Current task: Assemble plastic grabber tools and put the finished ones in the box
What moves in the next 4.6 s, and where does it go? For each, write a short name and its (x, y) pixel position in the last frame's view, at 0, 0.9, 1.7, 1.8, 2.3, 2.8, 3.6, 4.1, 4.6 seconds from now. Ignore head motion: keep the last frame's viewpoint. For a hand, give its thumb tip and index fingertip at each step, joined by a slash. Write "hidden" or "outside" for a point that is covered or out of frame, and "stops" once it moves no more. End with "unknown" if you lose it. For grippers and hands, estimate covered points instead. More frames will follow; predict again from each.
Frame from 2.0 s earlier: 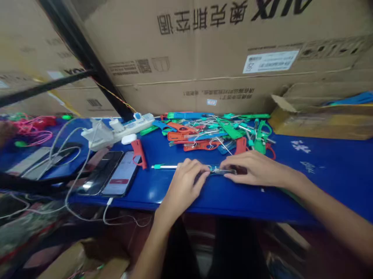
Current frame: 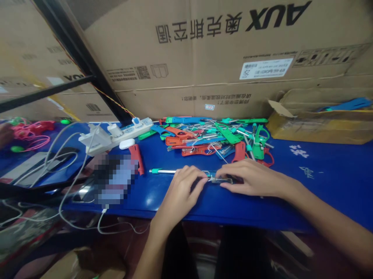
left hand: (206, 179)/(208, 182) (204, 177)/(207, 181) (202, 175)/(206, 178) (202, 176)/(206, 178) (202, 177)/(206, 180) (200, 173)/(202, 165) (207, 180)/(203, 165) (208, 181)/(204, 170) (208, 182)/(205, 171)
right hand: (224, 186)/(219, 182) (221, 183)/(212, 178) (221, 179)/(209, 173) (221, 180)/(209, 173) (218, 181)/(206, 175) (220, 177)/(210, 172) (223, 174)/(216, 171) stops

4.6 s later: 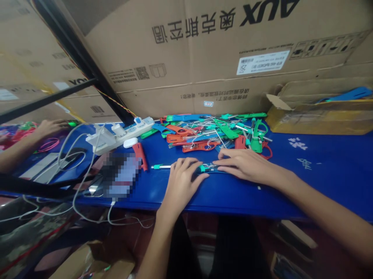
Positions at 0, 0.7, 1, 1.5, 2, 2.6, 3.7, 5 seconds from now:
blue plastic handle cover: hidden hidden hidden (223, 147) hidden hidden (226, 120) (213, 152)
small screwdriver: hidden hidden hidden (243, 124) (233, 127) (223, 130) hidden (224, 131)
red plastic handle shell: (240, 143) (240, 143) (240, 143) (242, 166) (240, 173) stops
green plastic handle shell: hidden hidden hidden (281, 186) (271, 180) stops
left hand: (208, 176)/(205, 165) (209, 176)/(212, 167) (209, 176)/(213, 168) (203, 168)/(203, 155) (193, 118)/(196, 119) (197, 127)/(200, 128) (221, 149)/(219, 126) (205, 146)/(209, 150)
right hand: (220, 168)/(215, 168) (222, 168)/(218, 171) (221, 168)/(217, 169) (231, 145)/(224, 142) (219, 150)/(211, 147) (222, 150)/(217, 146) (241, 108)/(242, 117) (216, 163)/(212, 148)

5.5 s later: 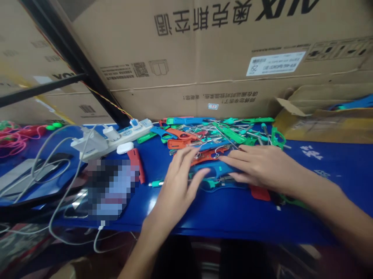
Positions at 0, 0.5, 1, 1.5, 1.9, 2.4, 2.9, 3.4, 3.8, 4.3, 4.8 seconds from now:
blue grabber body with metal rod: (209, 184) (209, 185) (207, 183) (204, 181) (205, 182) (203, 182) (202, 182) (203, 183) (200, 173) (218, 138) (218, 138)
blue plastic handle cover: (213, 169) (231, 151) (220, 175) (216, 180) (217, 182) (216, 181) (214, 181) (214, 182) (210, 174) (229, 139) (230, 140)
small screwdriver: (243, 134) (249, 130) (240, 144) (231, 157) hidden hidden hidden hidden (216, 152) hidden hidden
left hand: (204, 173)/(203, 155) (205, 193)/(202, 183) (203, 192)/(201, 184) (190, 181)/(194, 176) (189, 181)/(193, 179) (190, 182)/(194, 179) (189, 182)/(193, 180) (189, 183)/(192, 181) (185, 175)/(188, 173) (214, 137)/(212, 132) (186, 136)/(190, 129)
right hand: (230, 170)/(224, 160) (241, 159)/(234, 148) (235, 185)/(232, 171) (225, 188)/(225, 177) (225, 189)/(225, 178) (223, 192)/(224, 178) (220, 191)/(220, 179) (221, 187)/(222, 181) (222, 172)/(219, 170) (244, 143)/(239, 141) (233, 148)/(242, 144)

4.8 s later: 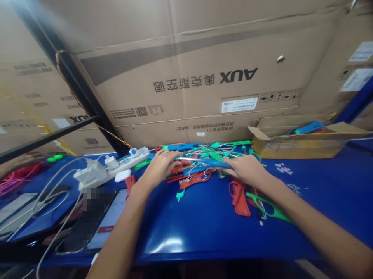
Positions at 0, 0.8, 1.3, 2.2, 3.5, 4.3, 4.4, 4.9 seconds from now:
blue grabber body with metal rod: (207, 161) (208, 171) (208, 174) (209, 175) (199, 173) (213, 193) (210, 190) (200, 178)
blue plastic handle cover: (216, 163) (216, 172) (216, 176) (218, 176) (211, 171) (229, 196) (227, 192) (212, 178)
small screwdriver: hidden hidden hidden hidden (253, 134) (333, 192) (330, 192) (295, 151)
left hand: (179, 162)/(182, 156) (202, 176)/(204, 168) (203, 173)/(206, 171) (210, 176)/(211, 173) (202, 178)/(204, 168) (228, 206)/(225, 189) (226, 203)/(224, 186) (216, 190)/(209, 166)
right hand: (219, 170)/(227, 165) (219, 176)/(221, 174) (214, 179)/(211, 174) (215, 179)/(211, 176) (250, 142)/(243, 144) (313, 192)/(305, 185) (311, 192)/(305, 186) (282, 156)/(284, 156)

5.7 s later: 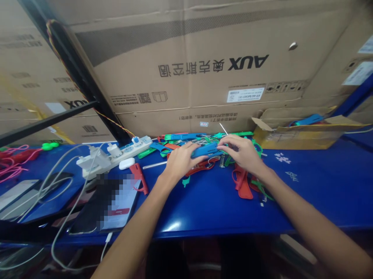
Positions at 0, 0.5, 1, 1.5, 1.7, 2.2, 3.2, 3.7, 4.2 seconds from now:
blue grabber body with metal rod: (195, 154) (195, 154) (194, 155) (194, 155) (194, 155) (194, 159) (189, 161) (196, 175) (195, 174)
blue plastic handle cover: (205, 150) (205, 150) (205, 152) (204, 152) (204, 153) (205, 157) (199, 159) (206, 177) (206, 176)
small screwdriver: (227, 135) (228, 133) (228, 148) (228, 147) (229, 148) (232, 138) (215, 165) (227, 168) (225, 170)
left hand: (207, 157)/(201, 147) (208, 158)/(202, 147) (208, 158)/(203, 147) (208, 159)/(204, 148) (209, 159)/(204, 148) (211, 164)/(204, 153) (204, 167)/(197, 164) (209, 185)/(204, 175) (208, 186)/(204, 176)
right hand: (219, 147)/(218, 150) (219, 147)/(217, 150) (216, 149)/(212, 144) (216, 147)/(212, 146) (216, 147)/(212, 146) (223, 139)/(224, 129) (220, 172)/(218, 177) (223, 174)/(222, 178) (220, 176)/(220, 181)

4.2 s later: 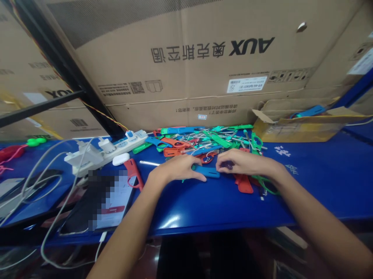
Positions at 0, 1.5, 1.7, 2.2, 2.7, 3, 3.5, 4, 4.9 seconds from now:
small screwdriver: (224, 164) (230, 148) (230, 149) (225, 151) (223, 154) (223, 152) (218, 146) stops
right hand: (219, 171)/(220, 176) (221, 144)/(229, 154) (220, 144)/(229, 154) (217, 147)/(218, 140) (221, 145)/(216, 145) (221, 146)/(212, 137) (220, 145)/(213, 139) (222, 140)/(214, 137) (222, 142)/(211, 134)

